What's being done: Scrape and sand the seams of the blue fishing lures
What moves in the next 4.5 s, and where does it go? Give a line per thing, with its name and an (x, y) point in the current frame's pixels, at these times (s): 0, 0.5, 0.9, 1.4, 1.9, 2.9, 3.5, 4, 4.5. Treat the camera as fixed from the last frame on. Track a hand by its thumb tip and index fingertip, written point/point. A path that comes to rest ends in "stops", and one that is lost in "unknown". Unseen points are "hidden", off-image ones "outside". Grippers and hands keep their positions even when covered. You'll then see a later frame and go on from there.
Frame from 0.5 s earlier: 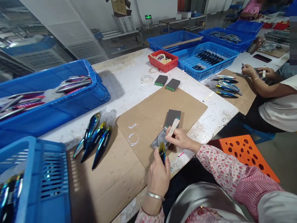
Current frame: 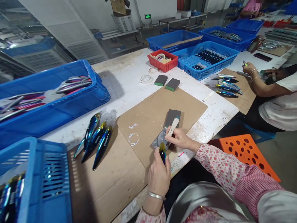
white-handled scraper knife: (173, 128) (174, 127) (174, 127) (173, 129) (172, 129) (180, 148) stops
right hand: (165, 137)/(168, 138) (165, 137)/(169, 138) (165, 137)/(168, 138) (165, 139)/(168, 140) (165, 140)/(168, 140) (167, 144)/(171, 145) (168, 145)/(171, 147) stops

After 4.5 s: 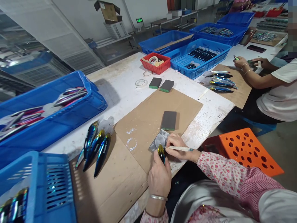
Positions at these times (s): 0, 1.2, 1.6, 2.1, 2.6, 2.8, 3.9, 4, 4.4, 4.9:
blue and silver fishing lure: (162, 155) (158, 157) (151, 158) stops
white-handled scraper knife: (180, 148) (176, 133) (183, 124) (160, 129) (161, 130) (159, 130) (163, 126) (166, 124) (162, 129) (161, 131)
left hand: (164, 158)/(157, 151) (161, 158)/(154, 150) (155, 159)/(151, 151) (152, 159)/(150, 152) (151, 160)/(150, 152) (151, 160)/(151, 153) stops
right hand: (165, 149)/(170, 150) (163, 143)/(167, 143) (170, 128)/(172, 129) (154, 141)/(157, 142) (154, 139)/(157, 141) (153, 142)/(156, 143) (154, 135)/(157, 137) (157, 133)/(159, 136) (155, 141)/(159, 142) (155, 142)/(158, 143)

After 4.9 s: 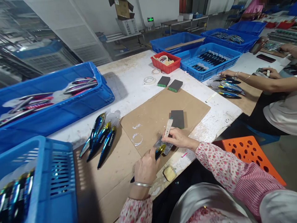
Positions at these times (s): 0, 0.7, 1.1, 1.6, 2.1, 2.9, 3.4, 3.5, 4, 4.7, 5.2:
blue and silver fishing lure: (157, 154) (157, 154) (151, 154) (152, 141) stops
white-handled scraper knife: (168, 129) (168, 129) (174, 127) (179, 140) (178, 144) (180, 144) (179, 148) (179, 148) (178, 148) (178, 146) (183, 133)
worn gray support block: (166, 145) (166, 145) (166, 145) (166, 145) (166, 145) (166, 145) (166, 145) (166, 145) (166, 145) (166, 145) (168, 140)
left hand: (156, 158)/(155, 152) (156, 158)/(155, 151) (151, 156)/(154, 148) (150, 136)/(154, 138) (150, 137)/(154, 138) (149, 139)/(155, 138) (149, 139)/(154, 138) (149, 139)/(154, 138) (149, 140)/(154, 139) (149, 140)/(154, 138) (147, 142)/(153, 139)
right hand: (161, 140)/(163, 141) (160, 139)/(163, 140) (164, 136)/(165, 137) (165, 143)/(169, 143) (164, 143)/(167, 144) (165, 146)/(169, 146) (165, 146)/(168, 146) (166, 146)/(169, 146) (164, 145)/(168, 145) (165, 147)/(169, 146) (169, 137)/(171, 137)

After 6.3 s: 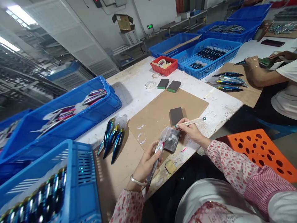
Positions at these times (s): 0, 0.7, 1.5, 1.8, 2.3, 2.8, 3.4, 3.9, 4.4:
blue and silver fishing lure: (156, 158) (159, 150) (158, 149) (159, 150) (158, 149) (158, 143) (156, 141) (157, 142) (159, 144)
white-handled scraper knife: (190, 123) (181, 121) (174, 123) (174, 122) (174, 122) (188, 132) (186, 140) stops
left hand: (161, 149)/(161, 143) (169, 146)/(169, 136) (168, 147)/(170, 137) (168, 147)/(170, 137) (168, 146)/(170, 136) (166, 139)/(168, 136) (167, 136)/(169, 138) stops
right hand: (179, 124)/(179, 126) (175, 131)/(177, 134) (171, 134)/(176, 135) (171, 133)/(176, 134) (171, 133)/(175, 134) (176, 134)/(176, 134) (173, 137)/(175, 137) (174, 138)/(175, 138) (175, 138)/(177, 139)

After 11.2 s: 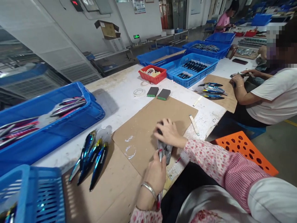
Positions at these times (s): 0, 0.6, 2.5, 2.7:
dark sanding sponge: (162, 130) (165, 122) (166, 128) (160, 134)
right hand: (154, 133)/(156, 131) (158, 124)/(160, 122) (158, 140)/(158, 132) (157, 142)/(157, 134)

